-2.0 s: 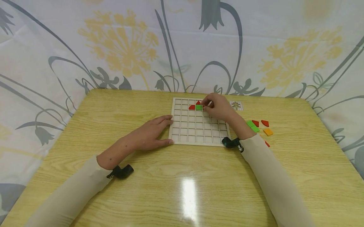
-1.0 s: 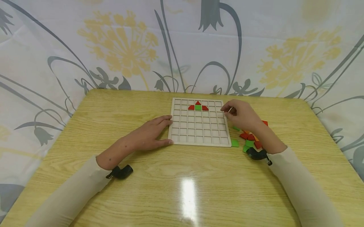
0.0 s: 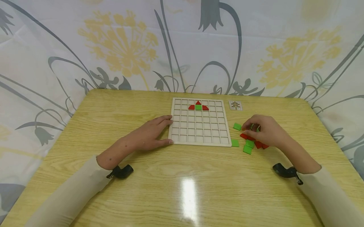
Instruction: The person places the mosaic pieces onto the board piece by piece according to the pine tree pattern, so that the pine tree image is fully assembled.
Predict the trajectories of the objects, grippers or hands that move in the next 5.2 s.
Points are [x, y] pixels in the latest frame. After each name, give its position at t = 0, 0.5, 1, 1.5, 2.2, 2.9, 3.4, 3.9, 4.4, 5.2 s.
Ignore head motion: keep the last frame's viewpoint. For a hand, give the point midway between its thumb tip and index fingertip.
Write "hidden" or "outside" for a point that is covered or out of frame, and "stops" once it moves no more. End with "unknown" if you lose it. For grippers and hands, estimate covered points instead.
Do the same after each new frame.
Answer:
red quarter-circle mosaic piece: [244, 136] [243, 135] [243, 135] [243, 134] [231, 126] [222, 115] [215, 111] [213, 112] stops
right hand: [243, 131] [244, 136] [243, 136] [241, 135] [231, 126] [223, 115] [216, 110] [215, 111] [215, 112] [218, 111]

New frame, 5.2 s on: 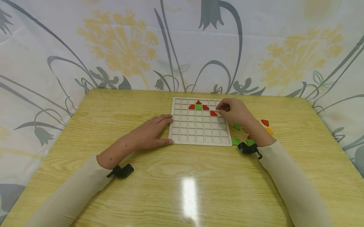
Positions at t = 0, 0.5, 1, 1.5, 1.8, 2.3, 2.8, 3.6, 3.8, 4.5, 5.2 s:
red quarter-circle mosaic piece: [256, 123] [256, 123] [256, 123] [256, 123] [255, 122] [255, 121] [256, 120] [257, 119] [256, 120] [242, 110] [227, 108]
right hand: [219, 111] [229, 113] [242, 111] [253, 116] [255, 120] [255, 120] [255, 121] [256, 121] [257, 120] [243, 111] [229, 109]

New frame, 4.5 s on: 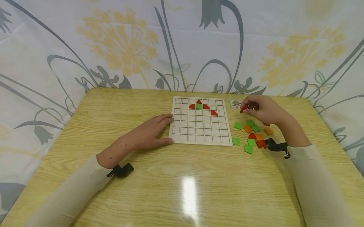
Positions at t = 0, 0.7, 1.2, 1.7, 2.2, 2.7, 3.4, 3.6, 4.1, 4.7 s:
red quarter-circle mosaic piece: [243, 110] [227, 108] [215, 105] [202, 104] [190, 106] [185, 110] stops
right hand: [243, 111] [229, 109] [217, 106] [204, 107] [192, 107] [188, 108] [187, 110] [187, 110] [193, 110] [208, 114]

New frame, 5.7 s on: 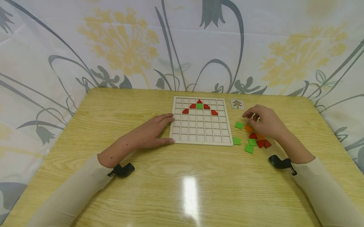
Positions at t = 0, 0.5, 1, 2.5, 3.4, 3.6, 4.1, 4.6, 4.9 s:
green square mosaic piece: [250, 123] [250, 123] [250, 123] [243, 118] [219, 113] [215, 112] [203, 111] [195, 111] [193, 111]
right hand: [246, 119] [250, 121] [252, 123] [245, 119] [221, 113] [217, 112] [207, 110] [198, 110] [196, 109]

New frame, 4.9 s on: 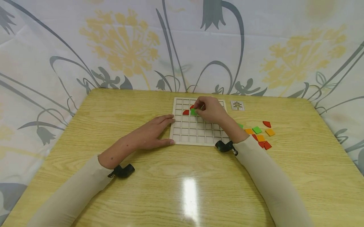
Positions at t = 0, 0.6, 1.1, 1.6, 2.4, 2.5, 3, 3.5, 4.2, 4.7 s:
right hand: [196, 110] [196, 111] [195, 112] [195, 112] [205, 110] [208, 110] [222, 116] [234, 122] [240, 127] [241, 127]

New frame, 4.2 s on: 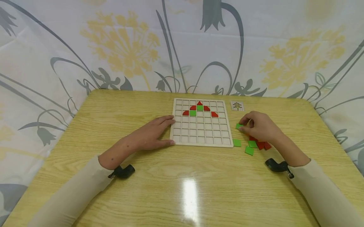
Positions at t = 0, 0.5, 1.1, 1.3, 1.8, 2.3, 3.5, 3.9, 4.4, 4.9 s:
green square mosaic piece: [239, 127] [240, 126] [236, 125] [234, 123] [225, 119] [217, 114] [208, 113] stops
right hand: [240, 127] [241, 127] [238, 124] [236, 122] [227, 119] [219, 113] [210, 111] [210, 111] [211, 112] [220, 116]

